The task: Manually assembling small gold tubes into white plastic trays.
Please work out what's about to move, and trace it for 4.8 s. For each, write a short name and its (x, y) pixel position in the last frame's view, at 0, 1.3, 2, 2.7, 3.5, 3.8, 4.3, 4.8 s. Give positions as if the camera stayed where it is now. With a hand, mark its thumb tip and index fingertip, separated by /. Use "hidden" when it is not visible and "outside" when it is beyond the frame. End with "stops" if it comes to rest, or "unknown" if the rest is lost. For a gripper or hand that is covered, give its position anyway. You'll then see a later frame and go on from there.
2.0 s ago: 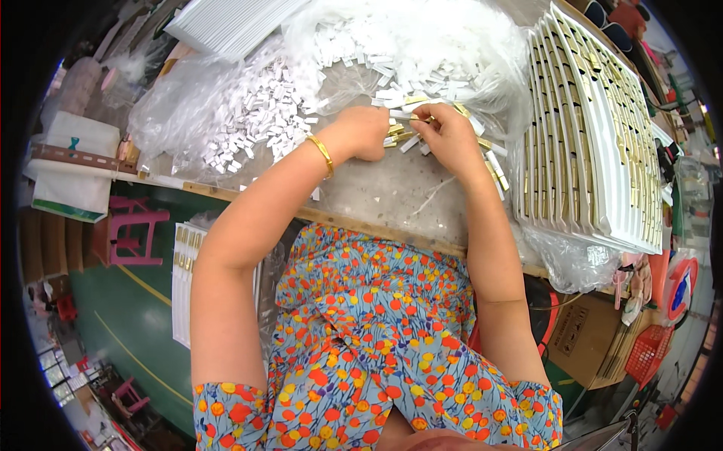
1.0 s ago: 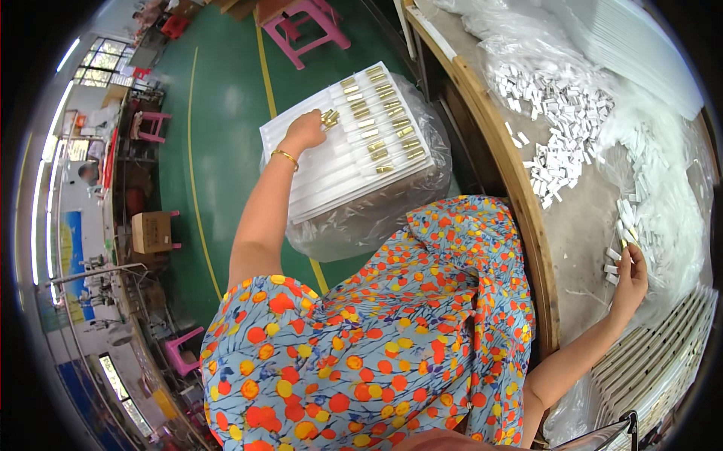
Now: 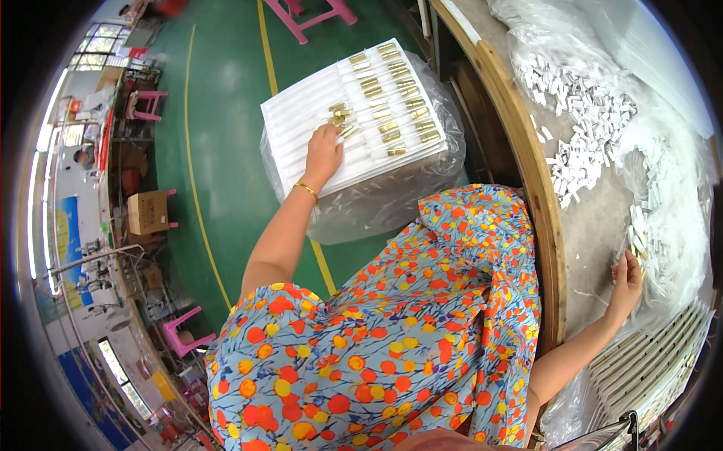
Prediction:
left hand: (342, 145)/(336, 130) (331, 120)/(330, 112) (309, 118)/(302, 111) (314, 102)/(310, 94) (332, 135)/(323, 123) (375, 151)/(366, 137) (388, 154)/(380, 151) (322, 135)/(321, 132)

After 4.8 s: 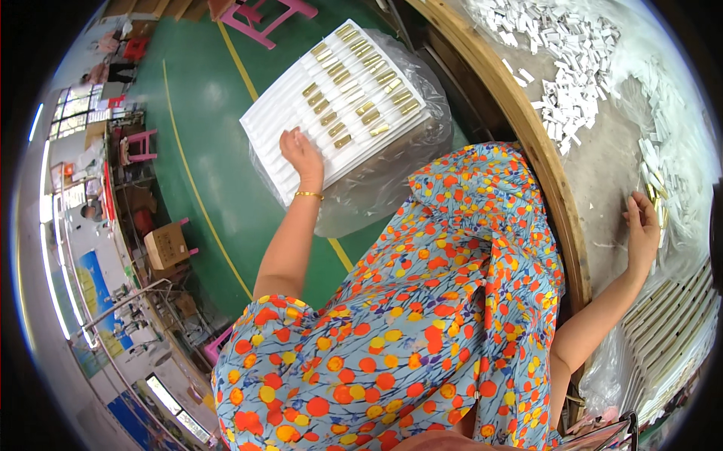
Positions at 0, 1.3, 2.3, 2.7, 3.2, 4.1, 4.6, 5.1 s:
bunch of gold and white tubes: hidden (655, 233) (645, 236) (648, 227) (646, 213) (595, 116) (279, 114) (298, 131)
left hand: (304, 134)/(302, 131) (649, 209)/(652, 204) (638, 237)/(630, 232) (635, 206)/(642, 194) (638, 219)/(632, 202) (600, 115)/(600, 119) (285, 123)/(273, 113) (313, 148)/(298, 130)
right hand: (632, 199)/(633, 192) (629, 275)/(632, 273) (637, 250)/(643, 243) (633, 240)/(641, 247) (640, 228)/(644, 219) (669, 251)/(670, 239) (665, 246)/(667, 237) (664, 241)/(665, 234)

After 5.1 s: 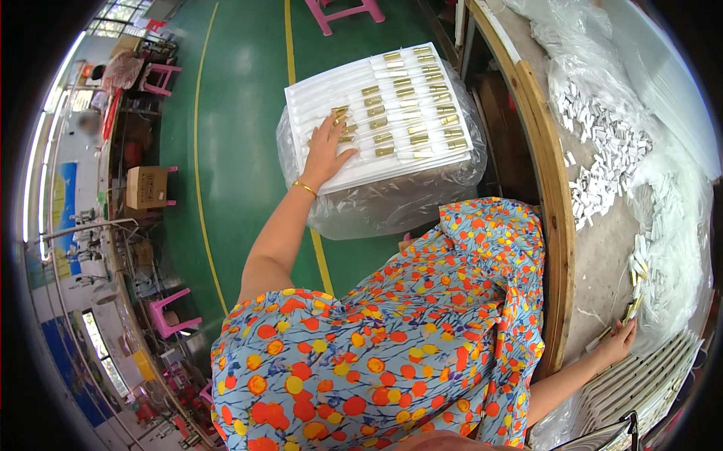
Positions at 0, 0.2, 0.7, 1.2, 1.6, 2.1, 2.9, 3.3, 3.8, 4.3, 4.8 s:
left hand: (346, 146)/(339, 123) (305, 146)/(302, 130) (319, 150)/(319, 143) (377, 170)/(378, 163) (386, 165)/(386, 155) (330, 141)/(331, 133) (333, 133)/(330, 124) (331, 151)/(331, 143) (334, 146)/(333, 138) (329, 114)/(328, 108) (324, 105)/(319, 104)

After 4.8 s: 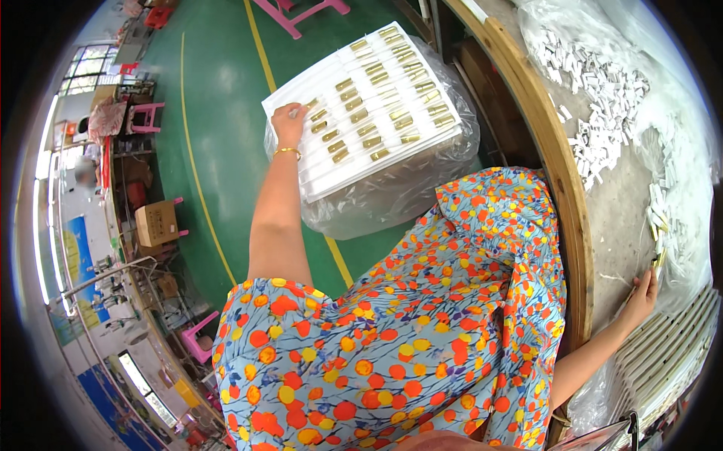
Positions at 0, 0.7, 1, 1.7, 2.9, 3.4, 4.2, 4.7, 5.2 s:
small bunch of gold and white tubes: hidden hidden hidden (646, 212) (651, 222) (653, 252) (559, 93) (339, 75) (338, 76)
bunch of gold and white tubes: hidden hidden hidden (649, 256) (644, 264) (652, 281) (655, 272) stops
left hand: (305, 108)/(301, 107) (285, 113)/(288, 108) (281, 112)/(292, 105) (269, 138)/(260, 129) (639, 218)/(654, 209) (643, 241)/(647, 229) (554, 107)/(553, 89) (332, 84)/(332, 77) (326, 80)/(327, 73)
right hand: (649, 272)/(651, 266) (647, 274)/(649, 267) (646, 272)/(648, 266) (658, 288)/(660, 283) (638, 272)/(641, 271) (646, 283)/(650, 281) (651, 277)/(653, 276) (656, 280)/(658, 279) (654, 275)/(656, 275)

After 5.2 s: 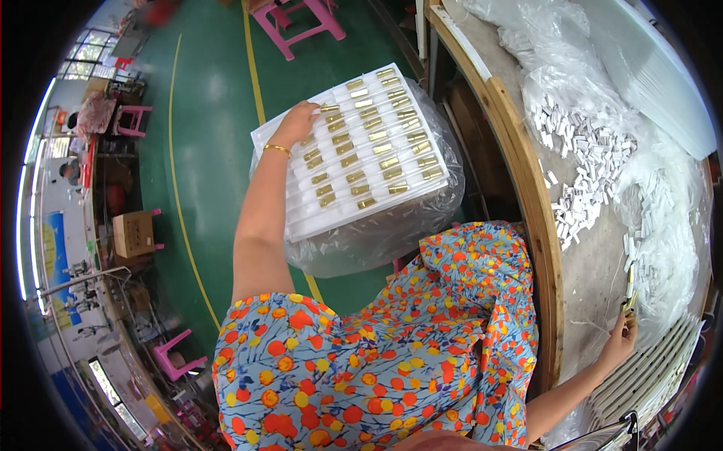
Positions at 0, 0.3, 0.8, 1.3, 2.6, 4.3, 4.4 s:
left hand: (317, 116)/(319, 108) (309, 105)/(310, 96) (302, 111)/(305, 101) (317, 122)/(314, 118) (319, 111)/(315, 106) (355, 54)/(364, 47) (394, 54)/(401, 46)

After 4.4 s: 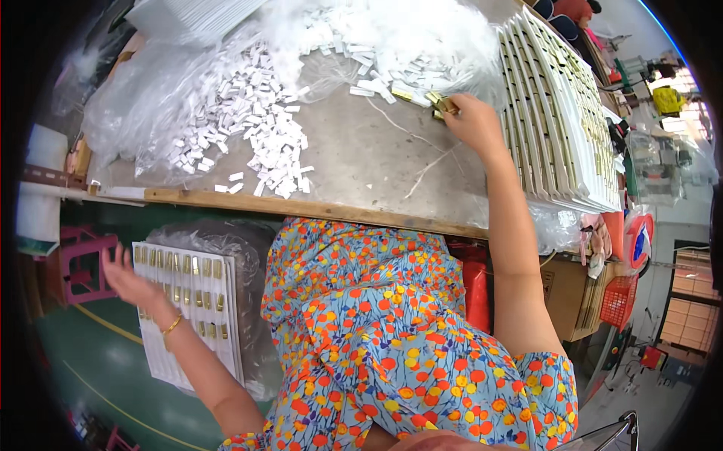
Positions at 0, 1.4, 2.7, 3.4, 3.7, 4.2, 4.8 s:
bunch of gold and white tubes: (441, 105) (429, 115) (379, 149) (162, 359) (156, 341) (148, 339) (150, 336)
left hand: (110, 273)/(110, 256) (399, 117)/(382, 103) (393, 166)/(388, 143) (172, 365)/(158, 362) (164, 345)/(152, 341) (154, 345)/(146, 339) (151, 348)/(147, 340)
right hand: (450, 112)/(453, 105) (434, 128)/(437, 122) (434, 105)/(421, 103) (436, 107)/(431, 107) (441, 111)/(436, 111) (445, 113)/(439, 113) (447, 116)/(442, 116)

